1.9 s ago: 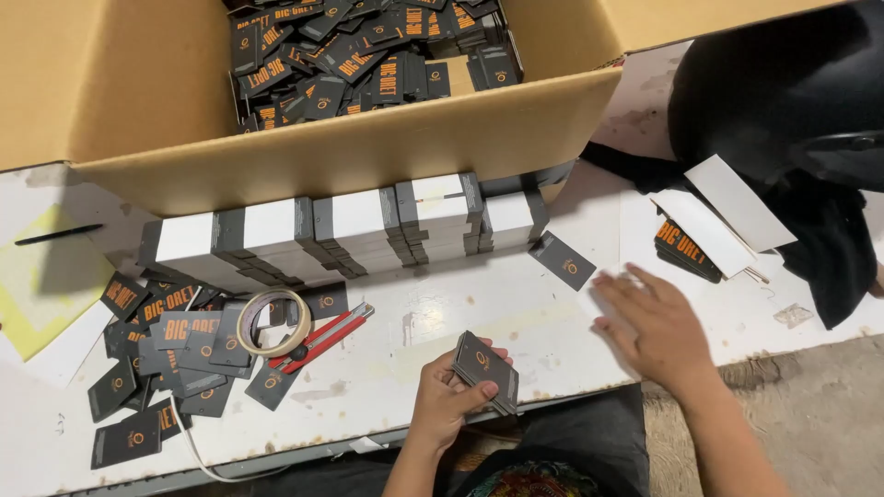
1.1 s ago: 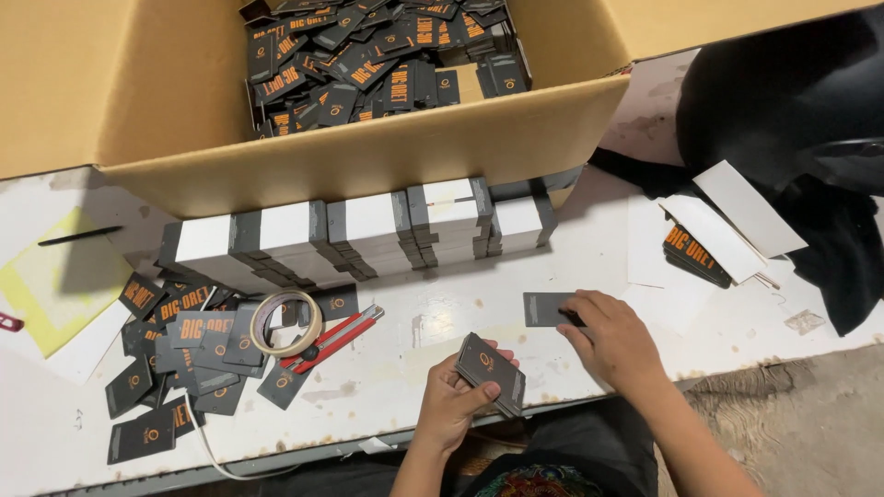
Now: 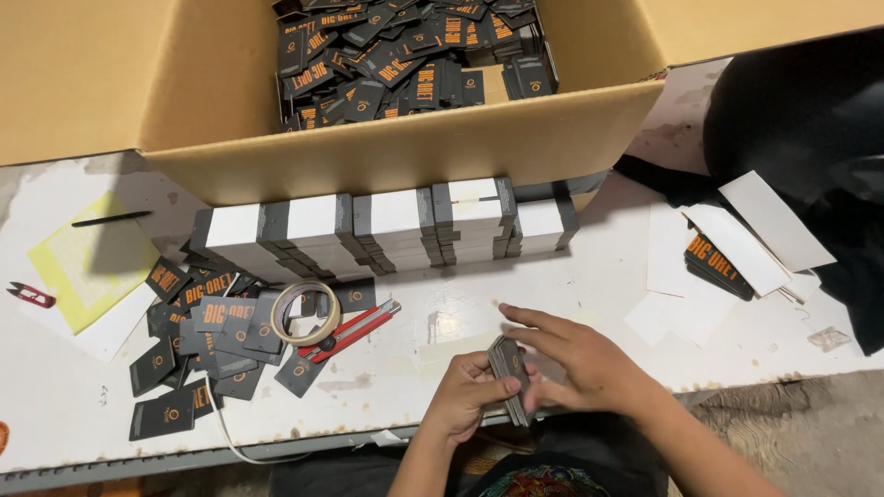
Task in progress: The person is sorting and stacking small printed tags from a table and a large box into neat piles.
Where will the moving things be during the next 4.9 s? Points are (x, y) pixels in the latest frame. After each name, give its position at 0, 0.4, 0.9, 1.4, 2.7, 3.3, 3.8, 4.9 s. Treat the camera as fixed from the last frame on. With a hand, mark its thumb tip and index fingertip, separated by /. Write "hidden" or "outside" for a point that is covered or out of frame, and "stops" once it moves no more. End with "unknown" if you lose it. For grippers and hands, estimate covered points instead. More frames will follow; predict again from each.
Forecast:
stack of black tags: (510, 378) (514, 380) (503, 356) (516, 375) (518, 356) (473, 344) (463, 347) (413, 352)
left hand: (522, 386)/(525, 366) (531, 383)/(528, 361) (503, 376)/(502, 357) (514, 383)/(500, 377) (498, 366)/(501, 357) (463, 355)/(450, 329) (469, 360)/(448, 325) (398, 395)/(388, 334)
right hand: (520, 389)/(502, 330) (515, 435)/(502, 323) (493, 380)/(510, 312) (517, 381)/(518, 360) (656, 312)/(648, 297) (484, 332)/(482, 332) (473, 344)/(459, 316) (437, 373)/(392, 320)

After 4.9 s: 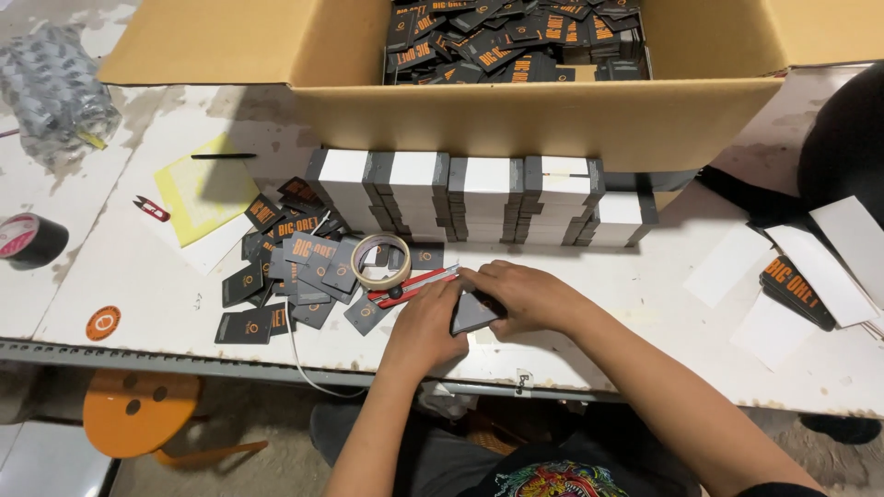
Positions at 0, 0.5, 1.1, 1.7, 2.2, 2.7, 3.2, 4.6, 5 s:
loose bunch of black tags: hidden hidden hidden hidden hidden hidden (488, 58) (476, 53) (475, 42)
left hand: (461, 339)/(458, 285) (441, 329)/(427, 309) (429, 319)/(432, 318) unknown
right hand: (499, 327)/(464, 273) (537, 311)/(526, 281) (543, 303)/(535, 287) (555, 279)/(549, 287) (575, 237)/(558, 242) outside/(568, 28) (500, 21)/(534, 42) (472, 31)/(492, 47) (476, 6)/(480, 21)

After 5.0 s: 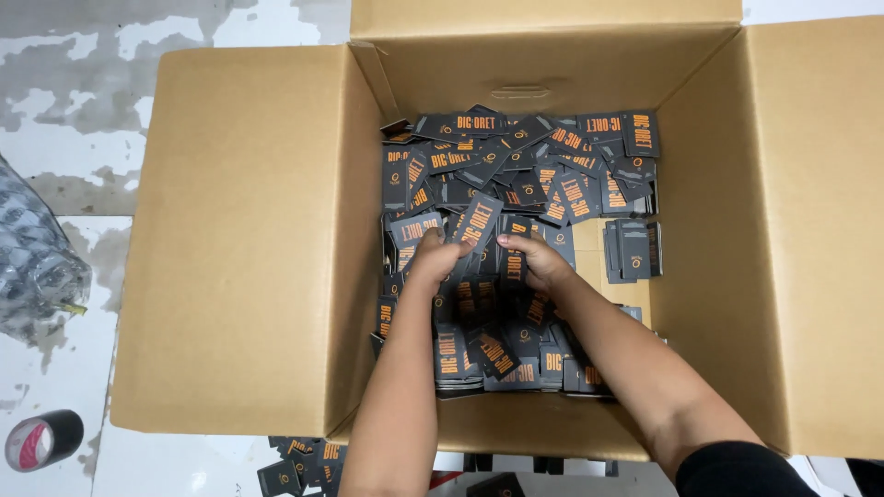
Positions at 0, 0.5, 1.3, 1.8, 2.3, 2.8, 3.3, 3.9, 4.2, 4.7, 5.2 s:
loose bunch of black tags: (486, 248) (513, 238) (578, 362) (571, 345) (574, 372) outside (696, 456) (709, 433) (721, 450) (723, 435) (723, 435)
left hand: (472, 241)/(445, 235) (514, 237)/(497, 233) (628, 390)/(583, 362) (608, 411)/(570, 384) outside/(577, 455) outside outside/(700, 474) (733, 474)/(699, 431) outside/(718, 496) outside outside
right hand: (490, 237)/(492, 230) (528, 234)/(526, 227) (637, 381)/(625, 368) (627, 392)/(610, 374) (646, 486)/(630, 455) outside outside/(757, 487) (738, 466)/(805, 456) outside outside outside

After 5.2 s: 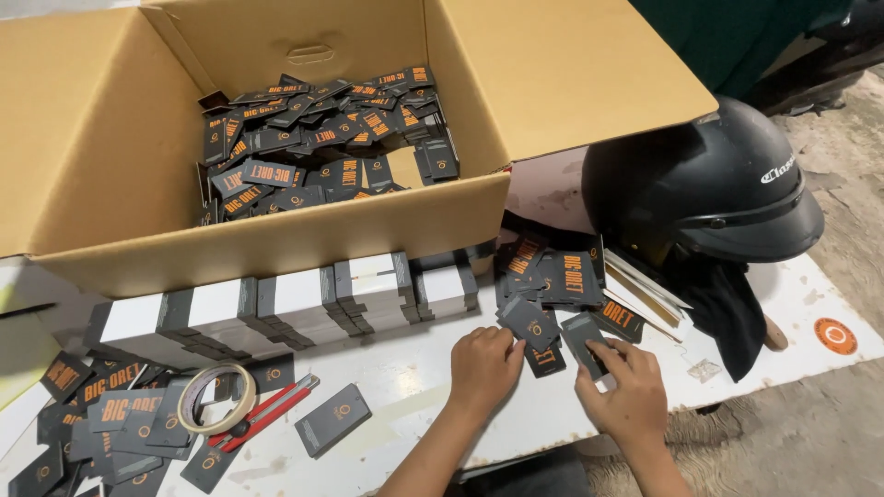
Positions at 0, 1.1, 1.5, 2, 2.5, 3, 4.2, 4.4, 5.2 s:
stack of black tags: (333, 420) (333, 420) (341, 411) (350, 405) (380, 432) (406, 436) (433, 446) (424, 410) (418, 414)
black printed tag: (587, 345) (410, 481) (448, 412) (443, 417) (436, 429) (428, 428) hidden hidden hidden
left hand: (518, 343)/(501, 359) (418, 485)/(433, 458) (324, 424)/(312, 399) (322, 419)/(326, 405) (379, 453)/(376, 419) (407, 447)/(398, 414) (437, 470)/(434, 426) (433, 428)/(427, 401) (422, 410)/(419, 384)
right hand: (585, 369)/(589, 345) (421, 463)/(414, 440) (457, 416)/(453, 400) (448, 413)/(441, 400) (438, 419)/(435, 403) (424, 425)/(431, 399) outside/(390, 409) (409, 487)/(375, 389) (385, 444)/(370, 377)

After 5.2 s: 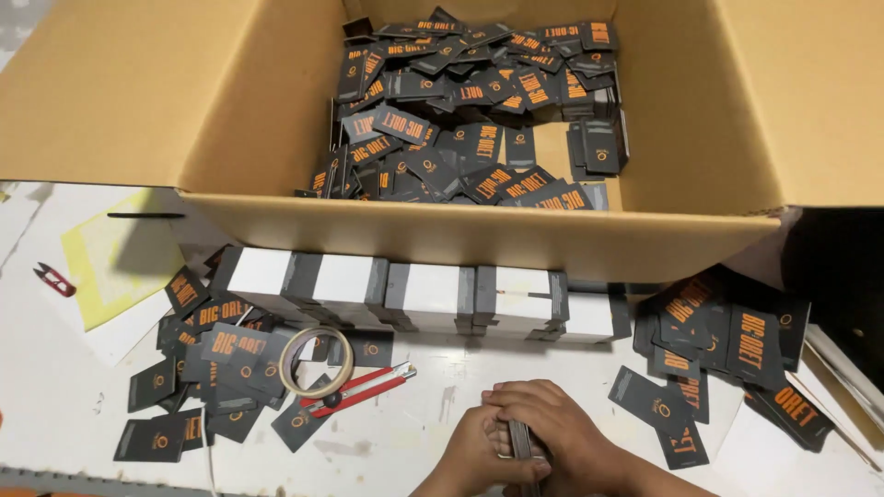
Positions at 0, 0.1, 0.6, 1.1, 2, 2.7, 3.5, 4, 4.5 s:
stack of black tags: (522, 450) (526, 452) (530, 471) (514, 459) (487, 449) (497, 459) (502, 468) (498, 459) (488, 461)
black printed tag: (651, 400) (651, 400) (651, 400) (651, 400) (507, 453) hidden hidden hidden hidden
black printed tag: (680, 439) (680, 439) (680, 439) (680, 439) (680, 439) (680, 439) (680, 439) (681, 427) (538, 437)
left hand: (543, 466)/(535, 423) (552, 476)/(542, 430) (555, 495)/(548, 420) (543, 477)/(538, 433) (490, 438)/(518, 421) (513, 460)/(521, 421) (531, 476)/(527, 438) (523, 480)/(522, 437) (517, 474)/(515, 432)
right hand: (498, 496)/(496, 415) (512, 483)/(502, 416) outside/(533, 411) outside/(529, 424) (524, 481)/(509, 481) outside/(510, 471) outside/(492, 466) (670, 452)/(704, 435) (541, 466)/(540, 451)

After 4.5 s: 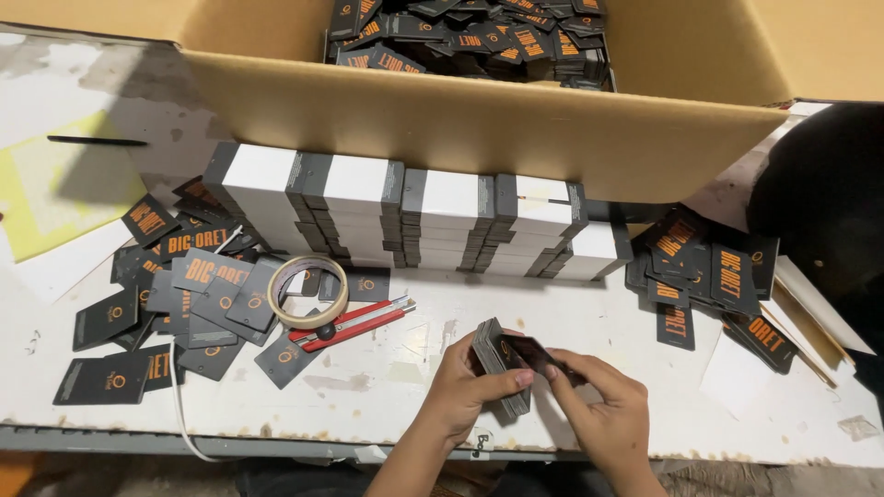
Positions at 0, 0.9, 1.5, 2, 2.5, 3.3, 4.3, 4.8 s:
stack of black tags: (499, 370) (503, 362) (489, 360) (489, 362) (497, 371) (505, 374) (464, 357) (443, 346)
black printed tag: (539, 359) (561, 358) (563, 357) (497, 343) (503, 357) (519, 357) (490, 318) (502, 338)
left hand: (531, 377)/(523, 343) (544, 386)/(527, 347) (522, 368)/(506, 327) (516, 366)/(512, 332) (519, 382)/(524, 344) (528, 384)/(533, 348) (476, 382)/(476, 347) (469, 364)/(466, 334)
right hand: (552, 372)/(549, 359) (580, 358)/(573, 354) (576, 360)/(571, 351) (513, 417)/(513, 364) (525, 429)/(491, 321) (523, 329)/(516, 317) (493, 363)/(504, 362) (528, 317)/(529, 289)

